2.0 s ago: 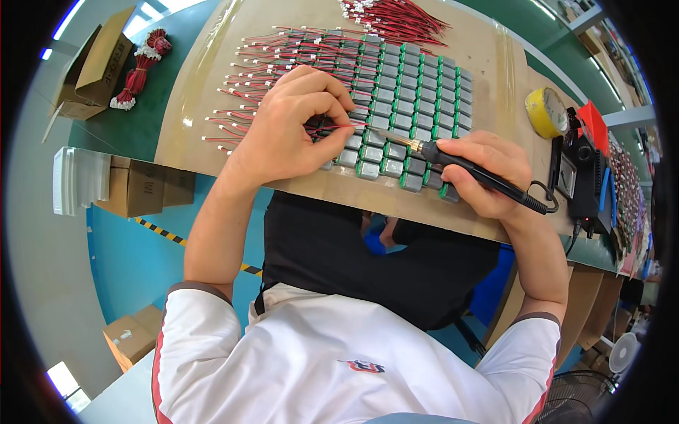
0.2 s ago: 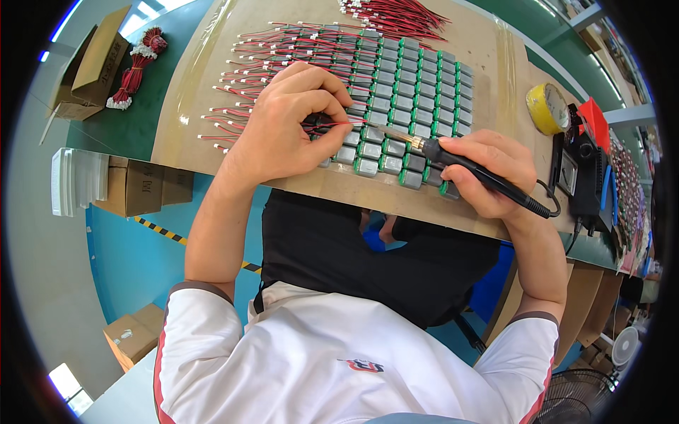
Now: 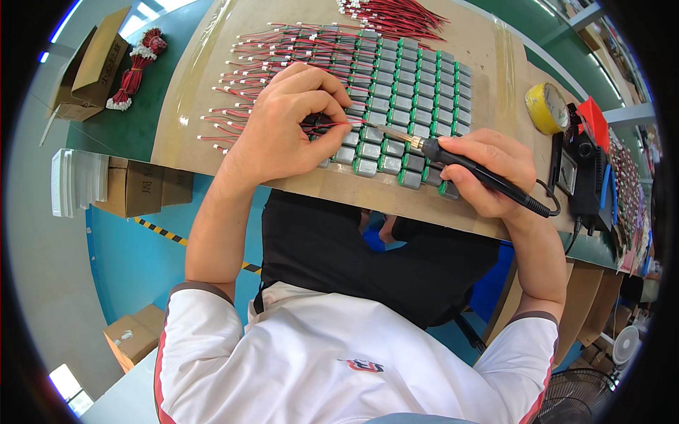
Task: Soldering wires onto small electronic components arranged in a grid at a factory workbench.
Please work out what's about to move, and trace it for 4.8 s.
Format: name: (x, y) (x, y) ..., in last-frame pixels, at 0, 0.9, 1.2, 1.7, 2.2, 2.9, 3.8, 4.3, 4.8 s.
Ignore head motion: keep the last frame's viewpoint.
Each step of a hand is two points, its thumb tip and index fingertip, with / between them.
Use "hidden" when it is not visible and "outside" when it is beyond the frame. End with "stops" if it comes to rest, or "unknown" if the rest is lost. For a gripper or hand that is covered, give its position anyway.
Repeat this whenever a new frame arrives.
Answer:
black soldering iron: (459, 163) (461, 161) (461, 160) (462, 159) (459, 170) (457, 171) (460, 170) (465, 161) (476, 138)
left hand: (336, 125)/(334, 119) (338, 125)/(337, 118) (343, 123)/(349, 111) (344, 132)/(351, 116) (335, 135)/(339, 127) unknown
right hand: (447, 170)/(445, 139) (448, 168)/(445, 137) (450, 167)/(446, 137) (452, 166)/(447, 137) (447, 175)/(442, 148) (444, 177)/(440, 150) (446, 177)/(442, 148) (454, 166)/(449, 136) (465, 139)/(462, 111)

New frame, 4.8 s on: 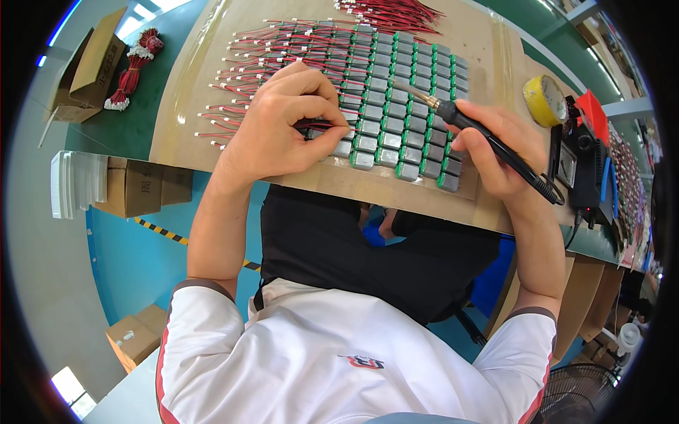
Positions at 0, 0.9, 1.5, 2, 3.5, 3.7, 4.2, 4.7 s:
black soldering iron: (474, 128) (508, 104) (507, 103) (518, 92) (471, 154) (460, 160) (452, 165) hidden
red and black wire with white connector: hidden hidden (355, 5) (395, 107) (313, 126) (312, 133) stops
left hand: (333, 129)/(336, 121) (350, 54)/(347, 45) (356, 6)/(351, 3) (419, 121)/(412, 112) (339, 125)/(331, 122) (337, 131)/(329, 127) (331, 131)/(329, 126) (330, 131)/(328, 126)
right hand: (463, 130)/(459, 102) (489, 98)/(493, 73) (490, 98)/(499, 72) (489, 97)/(493, 67) (460, 156)/(453, 131) (448, 165)/(442, 140) (443, 171)/(435, 145) unknown

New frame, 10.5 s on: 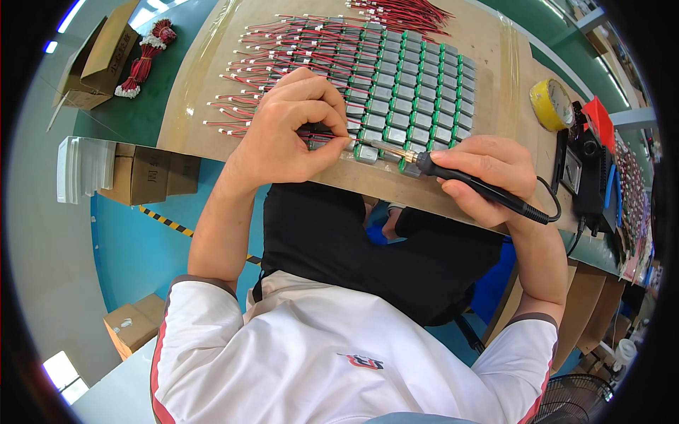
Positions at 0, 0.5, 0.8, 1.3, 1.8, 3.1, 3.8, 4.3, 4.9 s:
black soldering iron: (455, 175) (458, 166) (460, 165) (472, 130) (470, 109) (485, 102) (493, 96) (484, 95) (470, 102)
red and black wire with white connector: (316, 135) (317, 131) (319, 137) (316, 131) (296, 83) hidden hidden hidden hidden
red and black wire with white connector: hidden hidden hidden hidden hidden outside (378, 95) (380, 85) (421, 102)
left hand: (335, 139)/(334, 133) (337, 135)/(335, 130) (337, 141)/(334, 136) (335, 140)/(330, 134) (324, 91)/(328, 83) outside (381, 101)/(374, 105) (372, 91)/(363, 97) (399, 109)/(399, 100)
right hand: (444, 183)/(438, 154) (448, 175)/(442, 145) (451, 170)/(446, 142) (451, 136)/(454, 101) (444, 113)/(460, 78) (455, 104)/(478, 69) (456, 105)/(470, 89) (454, 100)/(464, 93) (441, 116)/(448, 104)

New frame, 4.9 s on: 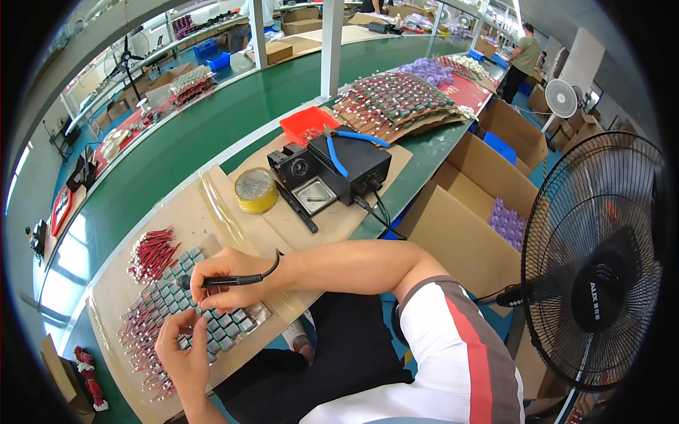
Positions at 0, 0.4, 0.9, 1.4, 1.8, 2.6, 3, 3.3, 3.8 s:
black soldering iron: (208, 282) (207, 277) (215, 261) (216, 264) (207, 276) (211, 278) (208, 285) (223, 268) (232, 305)
red and black wire with white connector: (196, 311) (202, 318) (204, 305) (210, 303) (199, 309) (201, 306) (195, 326) (169, 342) (183, 374)
left hand: (198, 322)/(192, 318) (200, 323)/(200, 324) (205, 312)/(203, 307) (215, 308)/(209, 302) (203, 313)/(202, 310) (204, 311)/(204, 312) (196, 328)/(193, 330) (175, 340)/(171, 338) (189, 363)/(185, 365)
right hand: (207, 307)/(201, 300) (205, 304)/(199, 295) (216, 293)/(204, 276) (216, 293)/(209, 279) (209, 304)/(202, 292) (211, 306)/(205, 296) (209, 309)/(204, 304) (218, 284)/(194, 267) (237, 313)/(214, 306)

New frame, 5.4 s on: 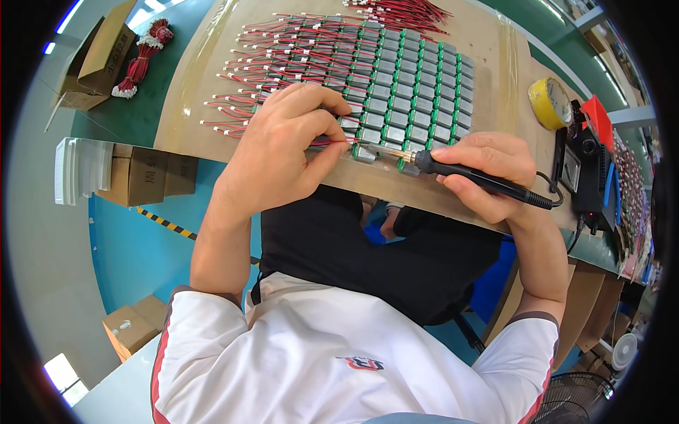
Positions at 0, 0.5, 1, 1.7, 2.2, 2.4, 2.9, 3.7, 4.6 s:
red and black wire with white connector: hidden hidden (323, 143) (305, 140) (303, 135) (303, 135) (298, 139) (313, 141) (313, 150)
right hand: (448, 179)/(439, 153) (448, 180)/(439, 155) (451, 178)/(442, 151) (427, 182)/(423, 161) (424, 176)/(420, 159) (425, 176)/(422, 160) (420, 180)/(418, 161) (453, 178)/(447, 150) (451, 189)/(439, 162)

